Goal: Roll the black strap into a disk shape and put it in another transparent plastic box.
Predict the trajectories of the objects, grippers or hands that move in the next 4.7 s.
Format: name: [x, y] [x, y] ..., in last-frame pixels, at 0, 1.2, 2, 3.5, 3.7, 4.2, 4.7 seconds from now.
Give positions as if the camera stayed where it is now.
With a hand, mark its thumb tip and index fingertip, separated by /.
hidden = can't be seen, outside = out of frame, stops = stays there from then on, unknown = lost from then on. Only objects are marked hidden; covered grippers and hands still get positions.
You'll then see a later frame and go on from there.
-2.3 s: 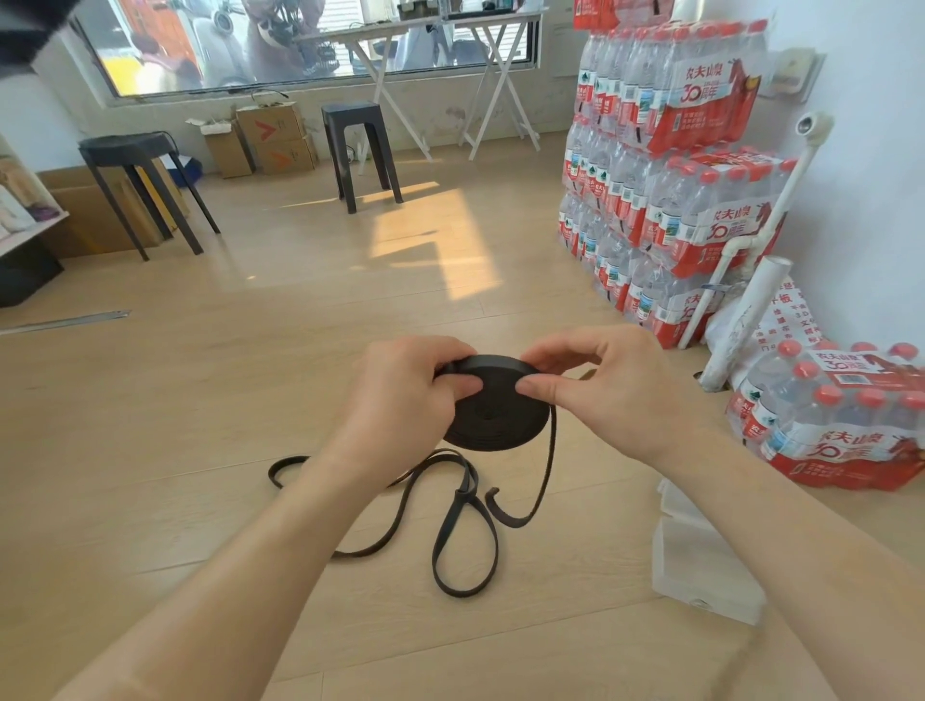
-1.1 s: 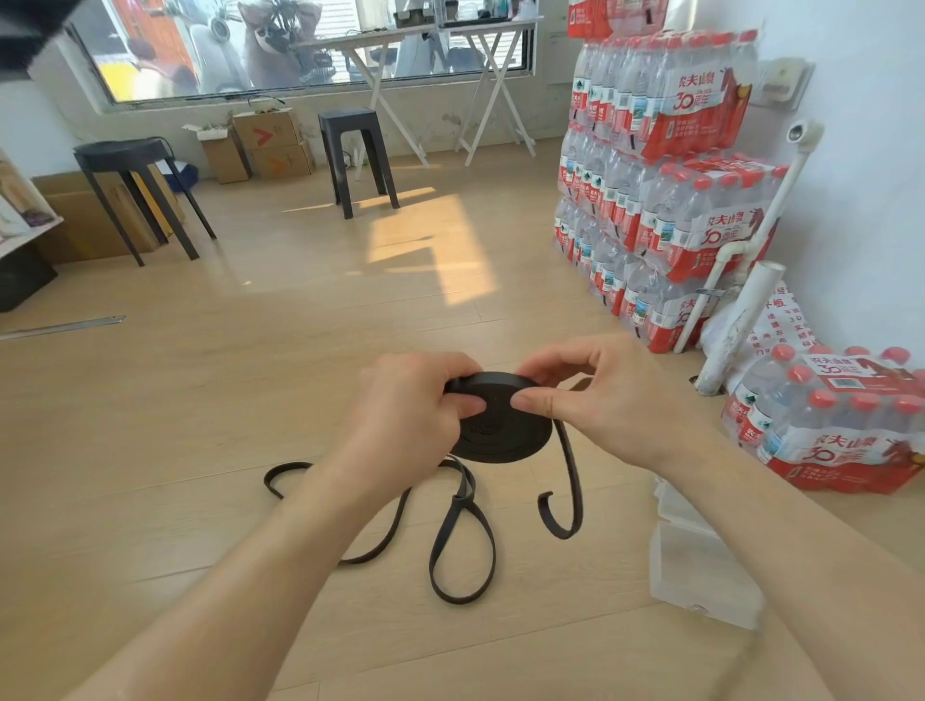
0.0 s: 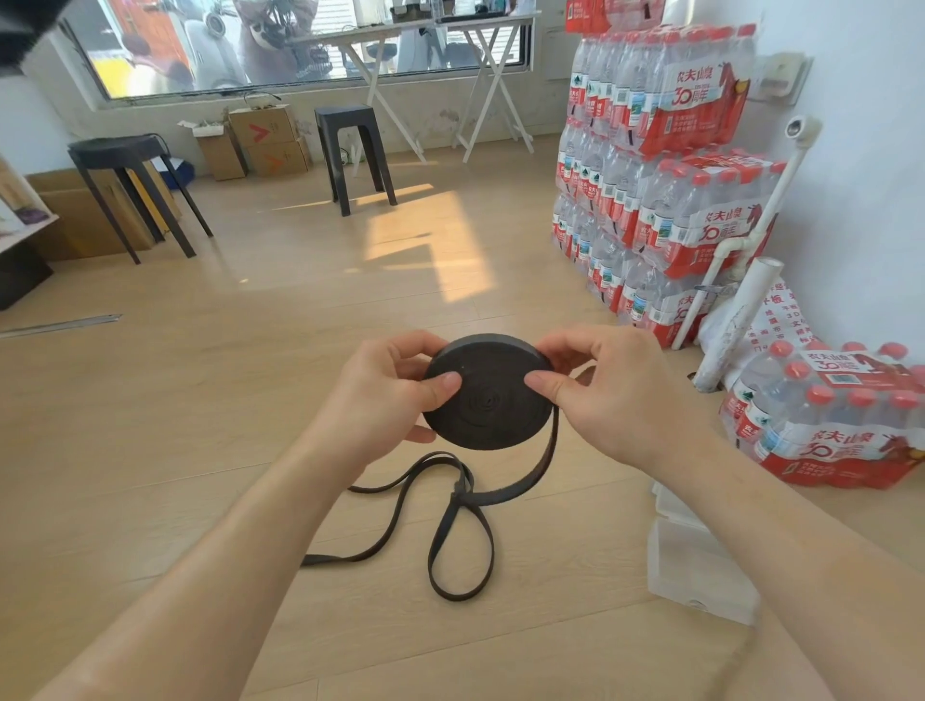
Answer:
black strap coiled into a flat disk: [488, 393] [474, 390] [491, 410] [455, 363] [456, 358] [464, 342] [477, 339]
left hand: [453, 378]/[467, 362] [441, 372]/[456, 344] [473, 386]/[491, 340] [410, 341]/[417, 330] [411, 341]/[421, 333] [423, 337]/[434, 333] [451, 341]/[442, 338]
right hand: [524, 372]/[517, 363] [521, 372]/[517, 353] [518, 403]/[511, 399] [516, 395]/[510, 339] [510, 380]/[514, 328] [519, 358]/[527, 323] [525, 349]/[532, 323]

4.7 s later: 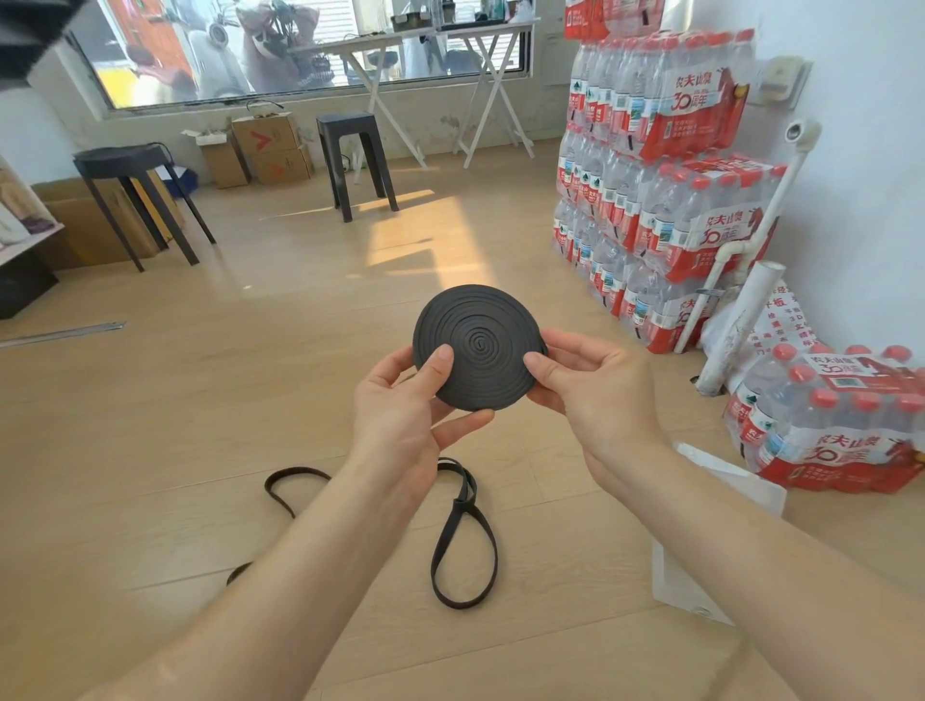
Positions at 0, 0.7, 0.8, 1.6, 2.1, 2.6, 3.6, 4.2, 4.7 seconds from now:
black strap coiled into a flat disk: [478, 347] [510, 382] [531, 370] [766, 494] [731, 568] [716, 580] [704, 568] [690, 574] [690, 574]
transparent plastic box with hinged lid: [682, 585] [682, 585] [682, 585] [682, 585] [682, 585] [690, 559] [689, 541] [686, 552] [686, 552]
left hand: [452, 349]/[443, 346] [480, 354]/[470, 346] [503, 352]/[502, 335] [707, 484]/[715, 471] [660, 589]/[662, 595] [710, 601]/[704, 582] [697, 582]/[692, 579] [656, 523]/[687, 525] [422, 441]/[451, 449]
right hand: [527, 356]/[533, 330] [552, 360]/[555, 329] [574, 346]/[581, 315] [809, 511]/[806, 497] [768, 581]/[772, 574] [741, 579]/[742, 582] [744, 576]/[737, 582] [734, 495]/[728, 484] [512, 474]/[496, 462]

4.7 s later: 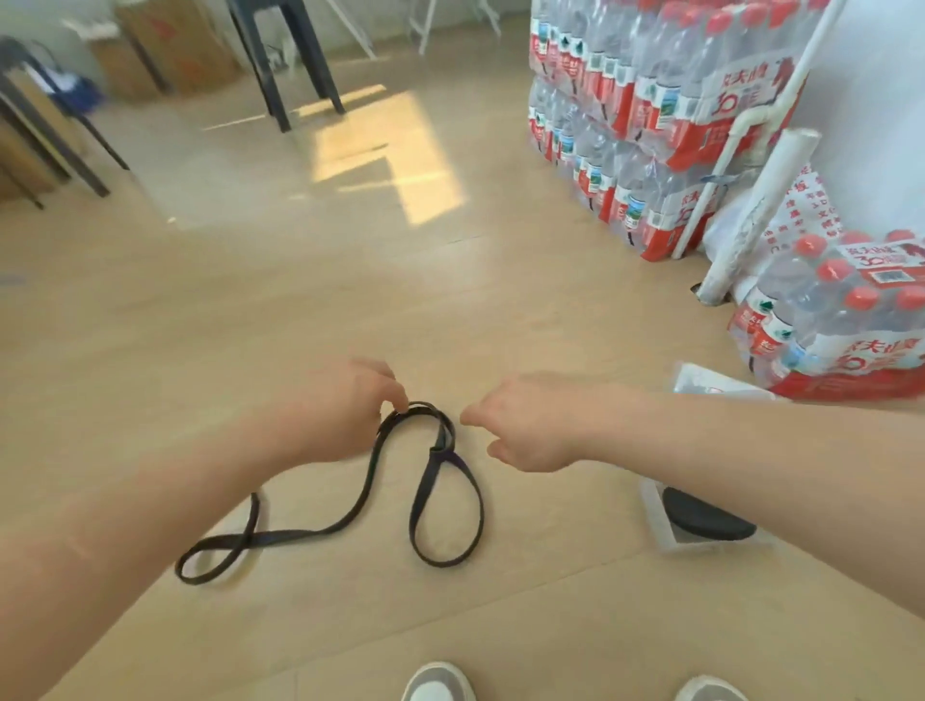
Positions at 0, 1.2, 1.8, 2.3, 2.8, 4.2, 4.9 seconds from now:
long black loop strap: [376, 455] [371, 444] [426, 345] [346, 248] [403, 307] [388, 364] [390, 412]
left hand: [369, 398]/[410, 402] [446, 505]/[458, 452] [396, 373]/[424, 372] unknown
right hand: [489, 431]/[469, 414] [500, 465]/[490, 481] [637, 184]/[627, 154] [588, 63]/outside [472, 173]/[512, 108] [465, 396]/[484, 414] [232, 388]/[258, 406]

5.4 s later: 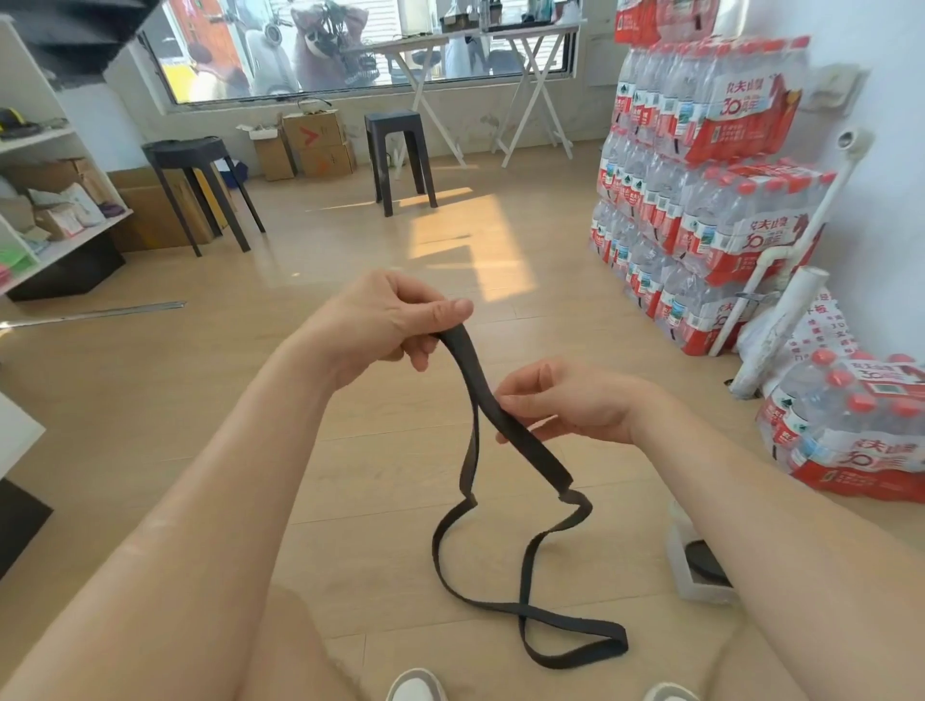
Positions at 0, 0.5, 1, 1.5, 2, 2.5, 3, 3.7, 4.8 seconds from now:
long black loop strap: [481, 397] [544, 402] [548, 412] [528, 414] [527, 412] [529, 410] [524, 403] [553, 395] [540, 395]
left hand: [476, 307]/[464, 330] [513, 344]/[521, 321] [537, 319]/[487, 345] [501, 318]/[504, 313] [503, 315]/[516, 311] [511, 311]/[520, 298] [516, 324]/[538, 311] [533, 336]/[567, 318] [533, 361]/[553, 328]
right hand: [496, 404]/[486, 418] [515, 327]/[501, 356] [513, 348]/[490, 368] [504, 336]/[487, 354] [511, 324]/[511, 326] [510, 327]/[521, 321] [533, 319]/[534, 313] [539, 336]/[555, 298] [524, 345]/[509, 337]

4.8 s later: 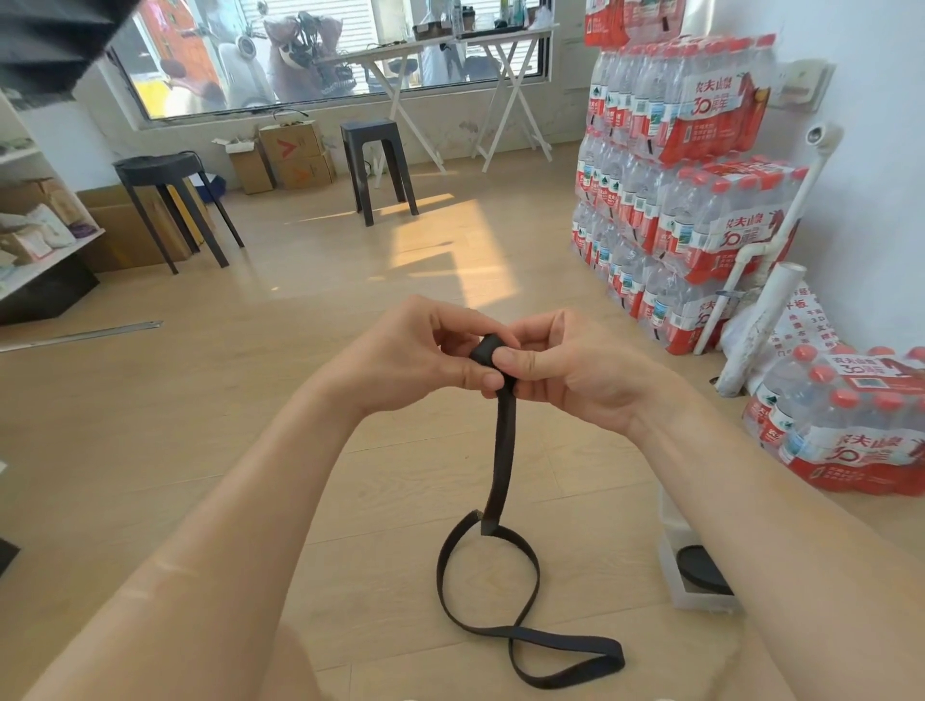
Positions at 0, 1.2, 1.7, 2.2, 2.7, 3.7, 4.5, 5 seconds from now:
long black loop strap: [506, 419] [507, 422] [521, 416] [496, 369] [492, 358] [549, 379] [488, 319] [491, 313]
left hand: [497, 383]/[517, 347] [492, 379]/[506, 347] [486, 371]/[500, 341] [482, 346]/[485, 327] [471, 357]/[472, 345] [509, 351]/[512, 342] [477, 321]/[491, 305] [484, 303]/[487, 280]
right hand: [487, 366]/[473, 358] [485, 340]/[467, 381] [486, 344]/[475, 374] [465, 387]/[458, 357] [467, 375]/[448, 309] [504, 332]/[495, 358] [479, 349]/[480, 318] [484, 319]/[479, 312]

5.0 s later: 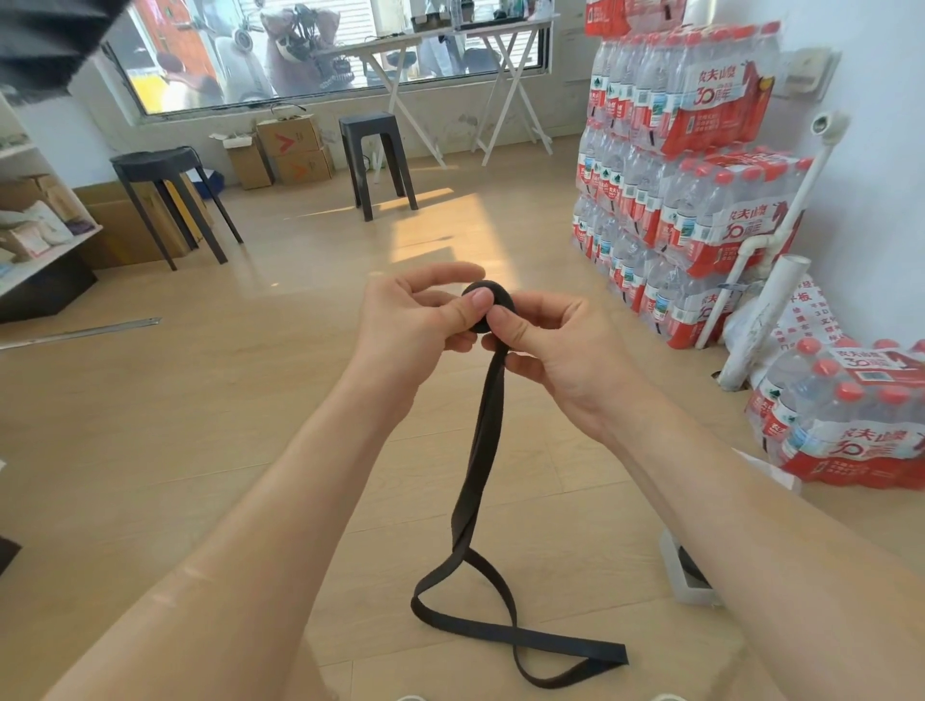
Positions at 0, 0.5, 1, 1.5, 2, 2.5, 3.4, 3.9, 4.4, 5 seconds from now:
long black loop strap: [491, 306] [504, 330] [493, 332] [508, 331] [490, 321] [502, 325] [252, 222] [416, 333] [437, 373] [441, 358]
left hand: [484, 296]/[487, 273] [507, 366]/[528, 292] [511, 376]/[504, 314] [528, 377]/[516, 302] [502, 344]/[502, 292] [508, 357]/[526, 295] [253, 232]/[222, 151] [424, 344]/[415, 301] [428, 396]/[449, 371] [449, 377]/[457, 345]
right hand: [484, 313]/[479, 306] [517, 333]/[489, 343] [514, 324]/[483, 338] [520, 323]/[489, 320] [493, 333]/[491, 333] [512, 325]/[478, 347] [514, 333]/[499, 325] [421, 338]/[390, 358] [451, 337]/[439, 413] [453, 344]/[427, 387]

